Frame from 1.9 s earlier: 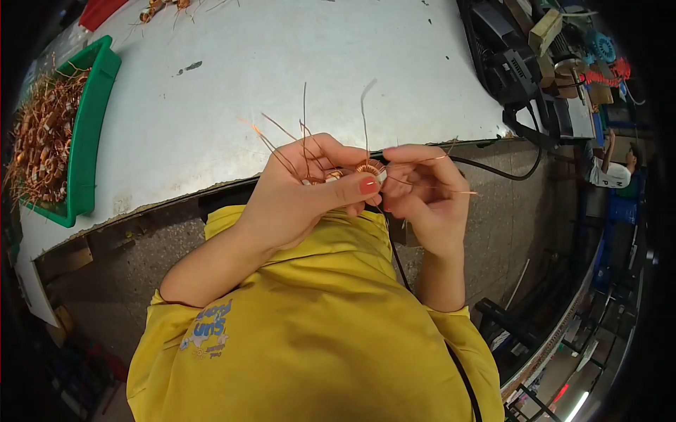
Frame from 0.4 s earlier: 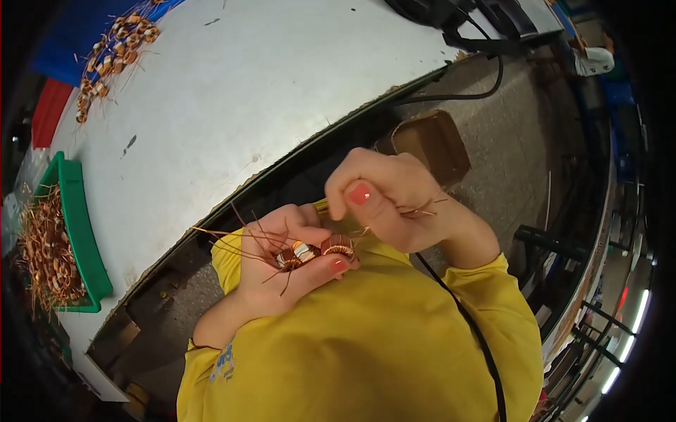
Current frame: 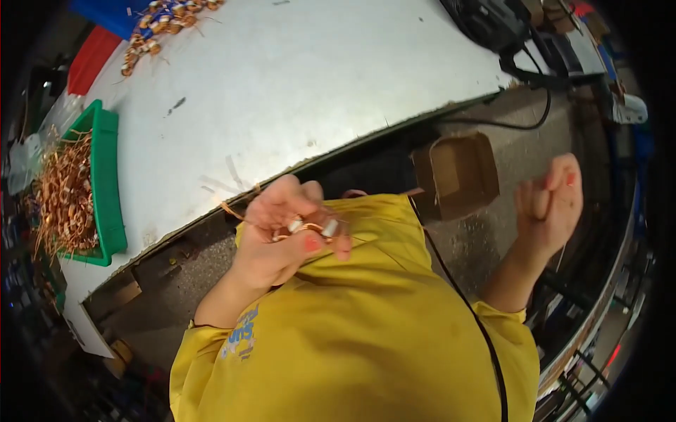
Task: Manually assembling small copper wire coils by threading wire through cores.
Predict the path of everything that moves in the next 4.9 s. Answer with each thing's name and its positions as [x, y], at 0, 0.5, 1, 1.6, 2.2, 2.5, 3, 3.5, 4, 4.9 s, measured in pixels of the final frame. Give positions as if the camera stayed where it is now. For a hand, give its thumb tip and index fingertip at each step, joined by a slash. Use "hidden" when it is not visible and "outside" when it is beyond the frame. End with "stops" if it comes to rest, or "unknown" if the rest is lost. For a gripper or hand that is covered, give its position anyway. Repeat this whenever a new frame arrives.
bunch of copper wire coils: [299, 227] [306, 289] [196, 91] [295, 134] [236, 91] [213, 237] [196, 334] [200, 362] [222, 251] [276, 232]
copper coil with white band: hidden outside hidden hidden hidden hidden hidden hidden [195, 260] [269, 217]
left hand: [314, 244]/[307, 203] [367, 310]/[362, 300] [239, 72]/[218, 100] [342, 106]/[314, 118] [245, 0]/[269, 26] [184, 140]/[214, 178] [141, 298]/[193, 292] [185, 359]/[188, 328] [239, 224]/[238, 191] [298, 198]/[312, 170]
right hand: [566, 167]/[549, 178] [494, 114]/[468, 140] outside outside outside outside [226, 392]/[165, 366] [198, 409]/[164, 397] [290, 254]/[244, 158] [324, 250]/[316, 126]

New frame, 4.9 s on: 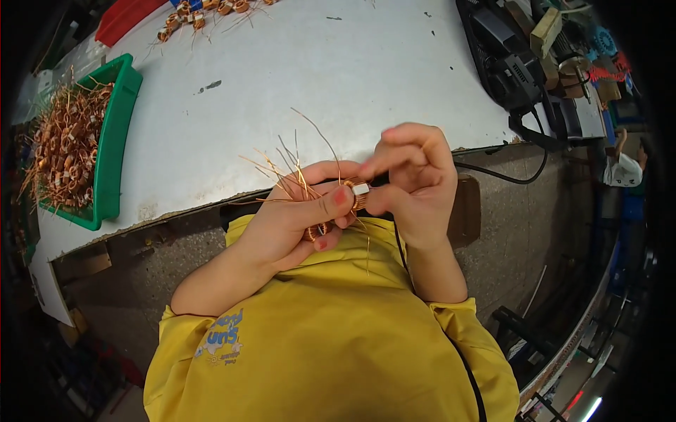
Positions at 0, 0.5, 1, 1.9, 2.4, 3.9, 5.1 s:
bunch of copper wire coils: [316, 219] [319, 229] [333, 208] [280, 354] [190, 234] [340, 267] hidden
copper coil with white band: [357, 194] [361, 207] [365, 190] [288, 181] [199, 173] [394, 260] hidden
left hand: [347, 192]/[359, 170] [349, 209]/[359, 188] [366, 200]/[364, 179] [347, 369]/[330, 355] [162, 149]/[186, 130] [378, 270]/[397, 233] unknown
right hand: [359, 243]/[389, 133] [354, 248]/[363, 123] [355, 216]/[350, 144] [602, 273]/[592, 268] [568, 238]/[557, 256] [518, 203]/[509, 215] [341, 27]/[340, 35]

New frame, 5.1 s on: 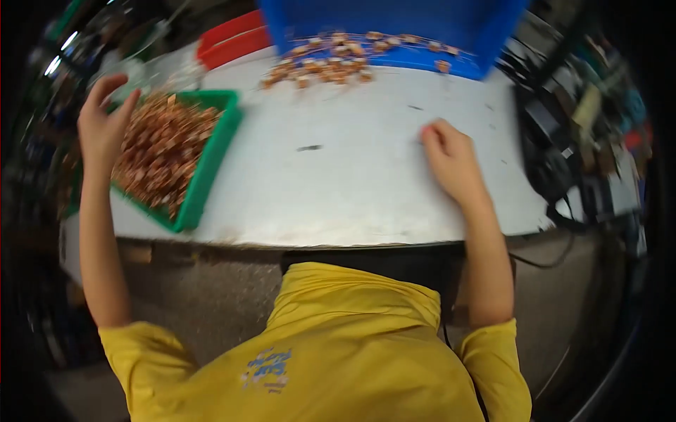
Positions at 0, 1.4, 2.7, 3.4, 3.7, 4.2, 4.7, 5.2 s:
copper coil with white band: hidden hidden [426, 256] [426, 263] [427, 261] [441, 282] [382, 284] [335, 306]
copper coil with white band: hidden [344, 161] [344, 161] [344, 161] [344, 161] [344, 161] [344, 161] [363, 197]
left hand: [136, 95]/[128, 83] [428, 197]/[424, 191] [418, 258]/[426, 244] [416, 267]/[422, 253] [424, 269]/[422, 255] [434, 294]/[430, 283] [383, 295]/[382, 276] [370, 309]/[370, 313]
right hand: [432, 136]/[429, 140] [458, 181]/[449, 187] [430, 272]/[459, 214] [420, 289]/[443, 212] [422, 277]/[435, 224] [448, 262]/[431, 263] [593, 244]/[588, 241] [342, 157]/[362, 153]

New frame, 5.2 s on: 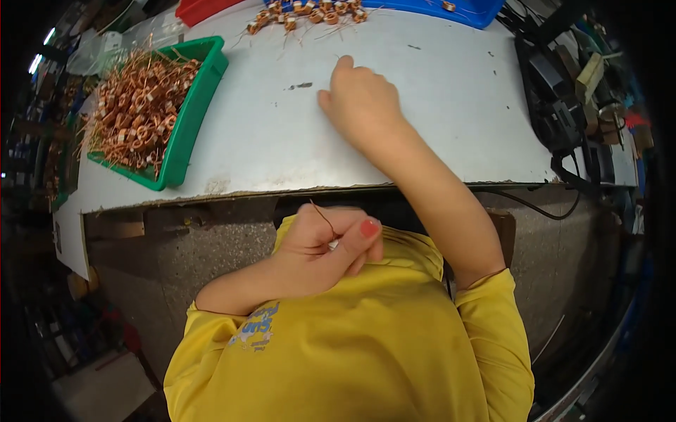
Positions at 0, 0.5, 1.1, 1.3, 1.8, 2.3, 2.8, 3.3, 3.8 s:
copper coil with white band: [334, 245] [329, 209] [334, 204] [338, 199] [338, 244] [371, 204] [366, 212] [417, 225] [368, 227]
copper coil with white band: [359, 131] [383, 175] [381, 202] [377, 210] [425, 216] [391, 216] [388, 226] [404, 251] [364, 245]
left hand: [375, 246]/[375, 252] [344, 178]/[359, 161] [362, 203]/[376, 178] [364, 206]/[374, 190] [363, 253]/[375, 224] [399, 217]/[401, 198] [401, 232]/[400, 213] [435, 251]/[431, 227] [389, 255]/[401, 236]
right hand: [334, 84]/[357, 81] [380, 199]/[387, 171] [372, 229]/[393, 146] [386, 221]/[400, 129] [421, 244]/[439, 170] [411, 236]/[423, 148] [399, 209]/[386, 190] [483, 203]/[473, 214] [551, 140]/[534, 149]

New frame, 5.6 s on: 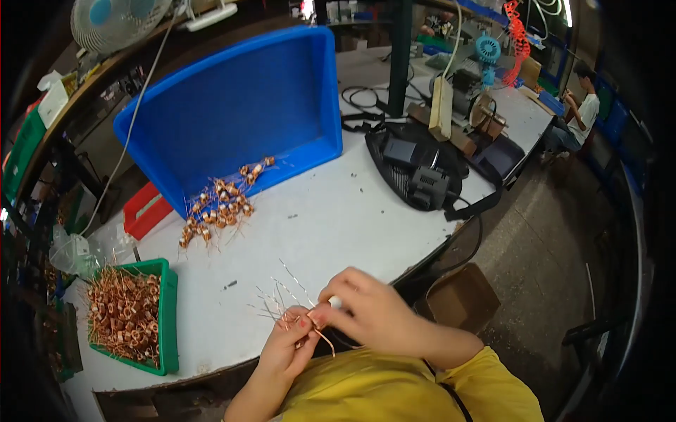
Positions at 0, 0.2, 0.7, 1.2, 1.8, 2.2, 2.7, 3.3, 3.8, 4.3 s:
copper coil with white band: [315, 315] [304, 315] [310, 326] [315, 326] [317, 333] [314, 333] [316, 335] [349, 341] [292, 351] [276, 313]
copper coil with white band: [296, 330] [301, 333] [305, 330] [310, 332] [311, 336] [312, 336] [311, 343] [340, 350] [301, 359] [283, 317]
left hand: [305, 321]/[304, 316] [298, 317]/[298, 315] [311, 332]/[318, 317] [320, 335]/[325, 324] [326, 341]/[327, 327] [328, 341]/[326, 329] [338, 347]/[333, 340] [349, 354]/[342, 346] [318, 378]/[325, 345] [304, 318]/[301, 317]
right hand: [331, 307]/[328, 300] [344, 304]/[340, 306] [330, 341]/[321, 308] [333, 342]/[332, 295] [334, 358]/[324, 308] [340, 354]/[330, 300] [324, 330]/[312, 326] [410, 302]/[407, 312] [415, 276]/[407, 292] [354, 271]/[350, 287]

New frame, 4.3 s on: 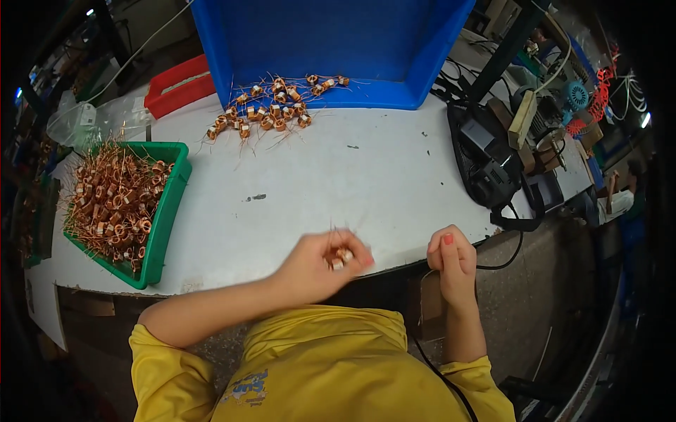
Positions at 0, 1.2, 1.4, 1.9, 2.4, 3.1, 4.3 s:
copper coil with white band: [336, 261] [280, 247] [295, 255] [304, 239] [319, 281] [346, 301] [345, 301]
copper coil with white band: [342, 81] hidden hidden [345, 157] [341, 253] [356, 286] [368, 295]
left hand: [363, 270]/[360, 267] [293, 206]/[293, 231] [314, 226]/[305, 246] [315, 213]/[309, 208] [335, 252]/[343, 240] [354, 284]/[362, 272] [366, 299]/[366, 285]
right hand: [445, 235]/[432, 251] [312, 70]/[308, 68] [327, 58]/[324, 50] [364, 137]/[353, 128] [369, 258]/[366, 226] [365, 309]/[380, 244] [363, 323]/[370, 249]

